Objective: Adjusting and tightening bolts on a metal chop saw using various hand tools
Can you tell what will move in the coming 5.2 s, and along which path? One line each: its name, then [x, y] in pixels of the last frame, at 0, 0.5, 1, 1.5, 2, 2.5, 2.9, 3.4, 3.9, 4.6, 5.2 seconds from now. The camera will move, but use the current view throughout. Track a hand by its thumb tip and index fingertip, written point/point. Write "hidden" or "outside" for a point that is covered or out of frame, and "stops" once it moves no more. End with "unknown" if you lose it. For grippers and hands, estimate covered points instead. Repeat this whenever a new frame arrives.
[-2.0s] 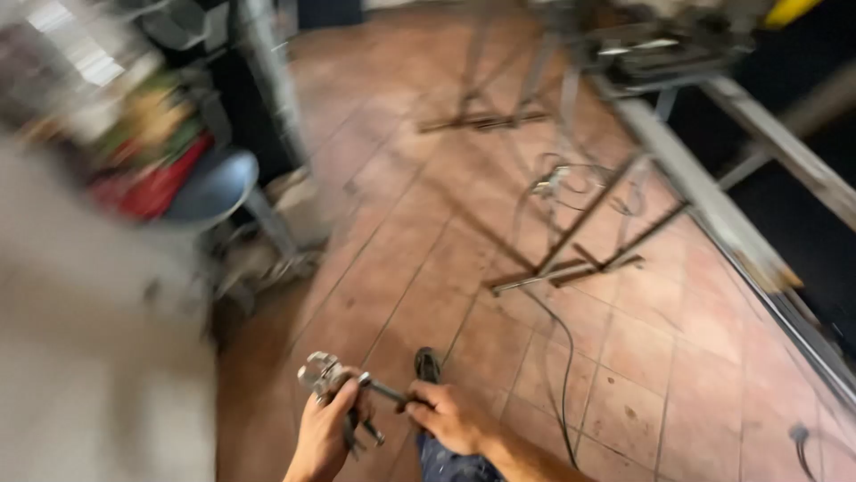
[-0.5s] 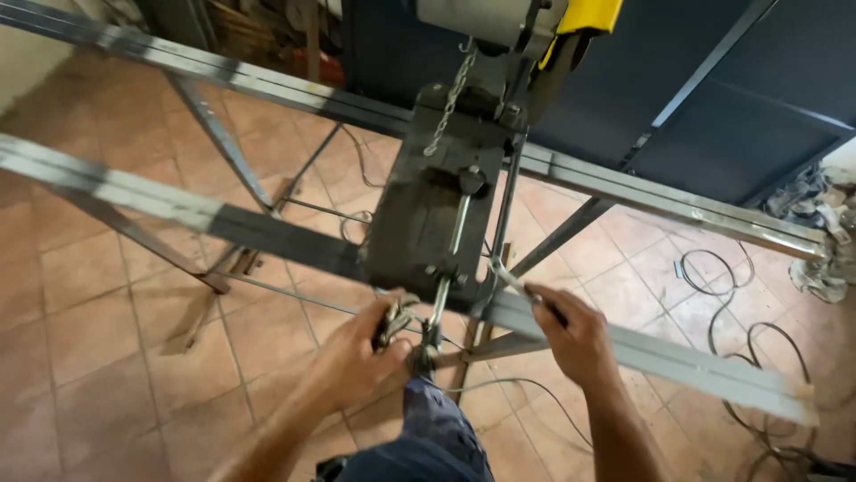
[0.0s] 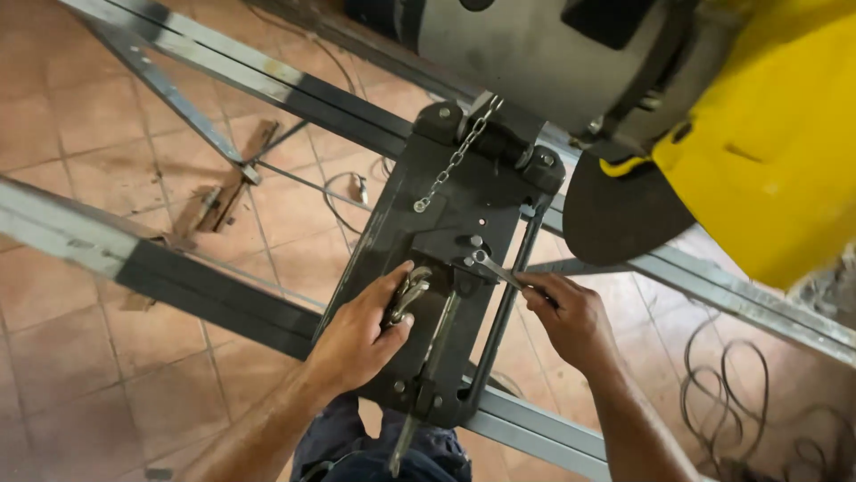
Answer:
metal locking pliers: [403, 300] [426, 259] [440, 261] [415, 271] [423, 298] [445, 344] [462, 401] [584, 426] [622, 337] [520, 243] [524, 252]
silver combination wrench: [515, 281] [505, 287] [502, 284] [514, 276] [464, 303] [426, 304] [446, 342] [494, 341] [424, 310] [409, 322] [397, 331]
left hand: [409, 319]/[414, 261] [419, 271]/[437, 223] [429, 275]/[451, 225] [421, 284]/[432, 238] [425, 295]/[448, 308] [444, 360]/[443, 367] [448, 394]/[442, 403] [521, 397]/[515, 371] [465, 354]/[465, 302] [455, 253]/[458, 246] [465, 244]/[465, 232]
right hand: [526, 288]/[517, 274] [510, 286]/[503, 276] [514, 287]/[503, 280] [523, 285]/[518, 271] [474, 338]/[461, 332] [425, 389]/[425, 382] [439, 410]/[443, 389] [556, 452]/[530, 392] [595, 359]/[589, 343] [536, 246]/[535, 229] [548, 257]/[541, 215]

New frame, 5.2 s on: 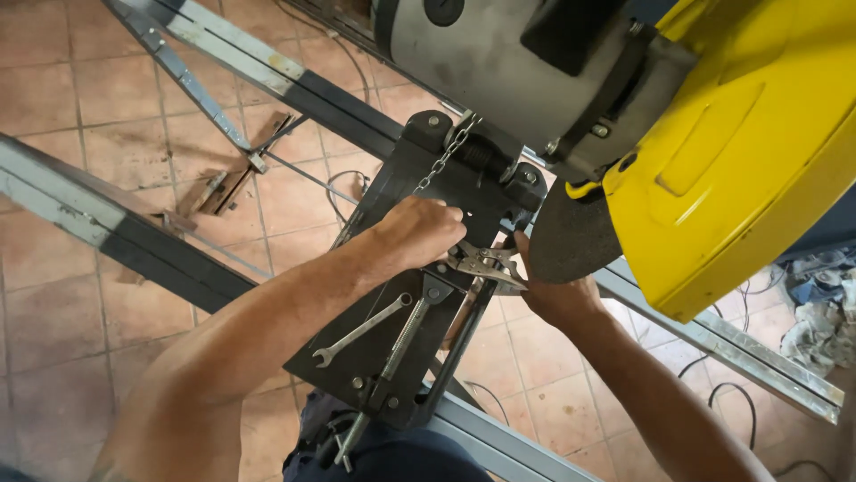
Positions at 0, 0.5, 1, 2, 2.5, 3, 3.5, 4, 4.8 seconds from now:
metal locking pliers: [498, 266] [493, 263] [497, 257] [490, 273] [490, 275] [489, 272] [494, 267] [499, 266] [344, 339]
left hand: [441, 252]/[442, 240] [442, 241]/[438, 243] [456, 256]/[438, 244] [442, 251]/[440, 243] [439, 254]/[440, 246] [440, 252]/[442, 244] [440, 258]/[445, 244] [468, 222]/[468, 204] [338, 348]/[373, 347]
right hand: [522, 274]/[517, 232] [513, 264]/[514, 239] [534, 258]/[526, 224] [509, 296]/[519, 264] [513, 293]/[517, 260] [514, 290]/[509, 247] [510, 273]/[497, 225] [531, 288]/[526, 260] [410, 436]/[372, 438]

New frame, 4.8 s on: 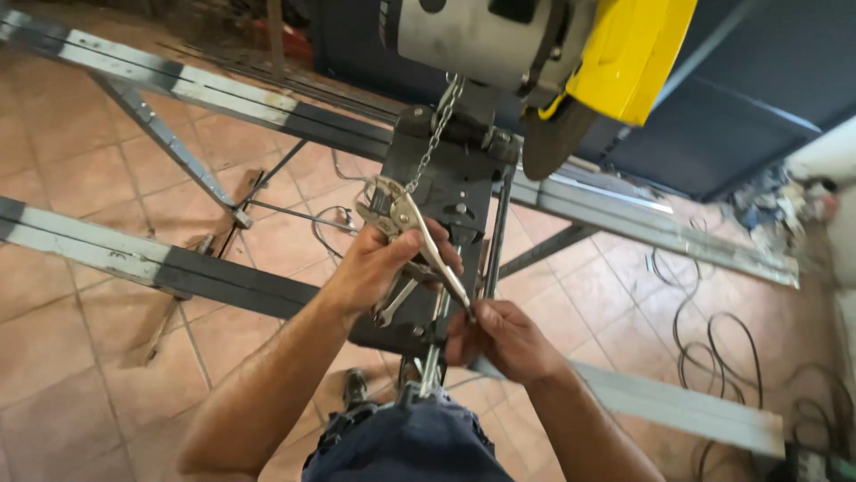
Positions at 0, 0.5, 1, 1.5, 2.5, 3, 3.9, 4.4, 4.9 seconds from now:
metal locking pliers: [416, 244] [410, 263] [436, 272] [575, 297] [495, 217] [493, 216] [472, 218] [461, 201] [532, 286]
left hand: [421, 233]/[441, 238] [411, 259]/[430, 265] [434, 271]/[455, 275] [612, 293]/[575, 274] [459, 221]/[457, 198] [451, 218]/[451, 200] [459, 207]/[470, 213] [457, 202]/[470, 193] [570, 283]/[557, 255]
right hand: [483, 306]/[450, 333] [442, 350]/[456, 344] [470, 360]/[436, 379] [546, 360]/[541, 337] [519, 228]/[515, 202] [512, 212]/[519, 202] [502, 261]/[514, 262] [502, 248]/[500, 253] [514, 320]/[505, 311]

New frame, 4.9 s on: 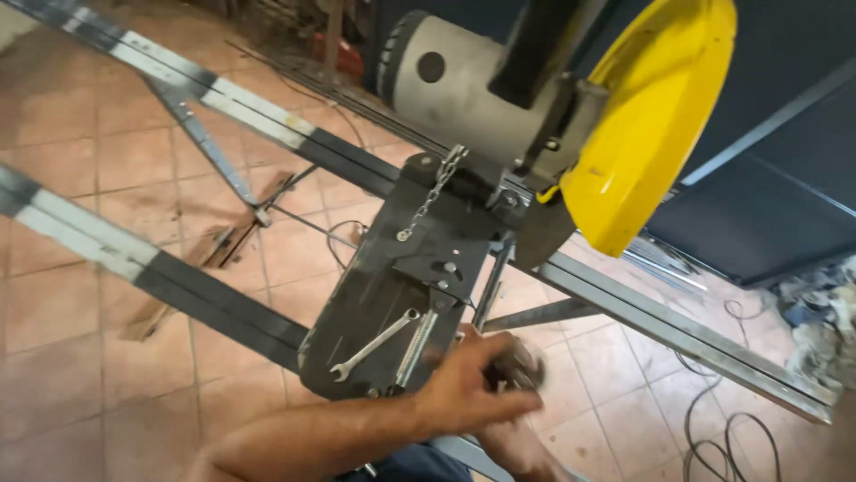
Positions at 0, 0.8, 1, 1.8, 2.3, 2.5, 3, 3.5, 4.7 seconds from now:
metal locking pliers: [511, 371] [491, 290] [492, 282] [487, 277] [487, 276] [487, 276] [486, 277] [491, 281] [503, 258]
left hand: [531, 401]/[527, 361] [455, 283]/[459, 261] [451, 286]/[455, 267] [444, 272]/[441, 266] [444, 274]/[440, 264] [444, 276]/[440, 263] [497, 345]/[483, 338] [476, 370]/[468, 369] [521, 306]/[508, 305]
right hand: [495, 393]/[486, 382] [513, 306]/[517, 289] [518, 284]/[519, 284] [514, 281]/[512, 249] [501, 267]/[515, 260] [504, 270]/[512, 267] [556, 257]/[552, 254] [549, 258]/[540, 267] [529, 233]/[532, 239]

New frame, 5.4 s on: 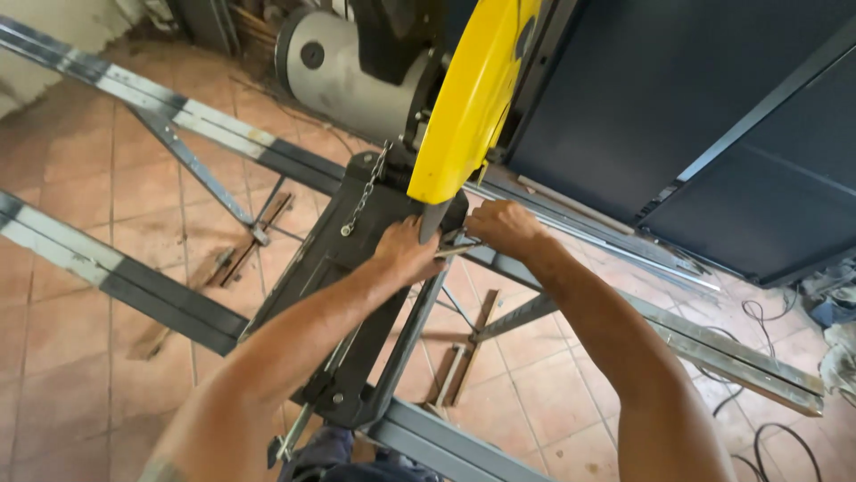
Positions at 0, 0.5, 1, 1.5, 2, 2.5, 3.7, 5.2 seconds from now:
metal locking pliers: [451, 246] [425, 250] [420, 268] [439, 292] [413, 278] [429, 262] [422, 281] [455, 304]
left hand: [442, 262]/[437, 235] [461, 255]/[460, 260] [452, 293]/[448, 297] [406, 272]/[403, 281] [378, 264]/[380, 253] [376, 261]/[379, 247] [368, 248]/[378, 248] [370, 261]/[386, 251]
right hand: [466, 230]/[473, 226] [468, 223]/[478, 214] [461, 274]/[457, 251] [453, 321]/[442, 272] [452, 314]/[419, 279] [458, 285]/[452, 264] [454, 322]/[436, 298] [460, 350]/[449, 331]

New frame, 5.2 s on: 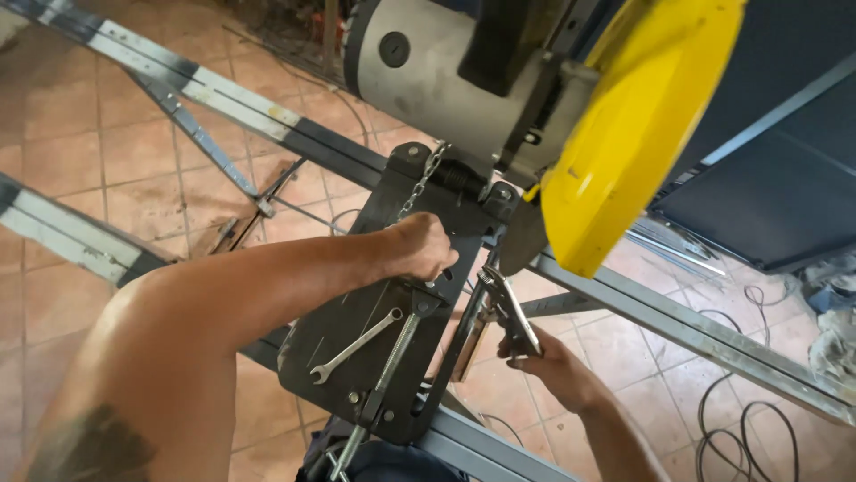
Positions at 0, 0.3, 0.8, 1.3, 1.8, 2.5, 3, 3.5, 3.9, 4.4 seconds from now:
metal locking pliers: [510, 312] [486, 304] [473, 293] [453, 299] [454, 299] [455, 292] [454, 293] [454, 295] [459, 295] [460, 291]
left hand: [416, 262]/[433, 250] [430, 264]/[438, 245] [433, 281]/[448, 250] [430, 272]/[439, 252] [431, 271]/[440, 251] [427, 271]/[438, 248] [428, 270]/[437, 247] [430, 270]/[439, 247] [431, 269]/[440, 249] [434, 280]/[437, 248]
right hand: [516, 362]/[503, 341] [515, 338]/[493, 312] [496, 313]/[491, 294] [422, 361]/[467, 285] [438, 377]/[470, 294] [418, 366]/[475, 284] [430, 355]/[473, 280] [421, 359]/[470, 277] [454, 312]/[469, 279] [473, 291]/[470, 264]

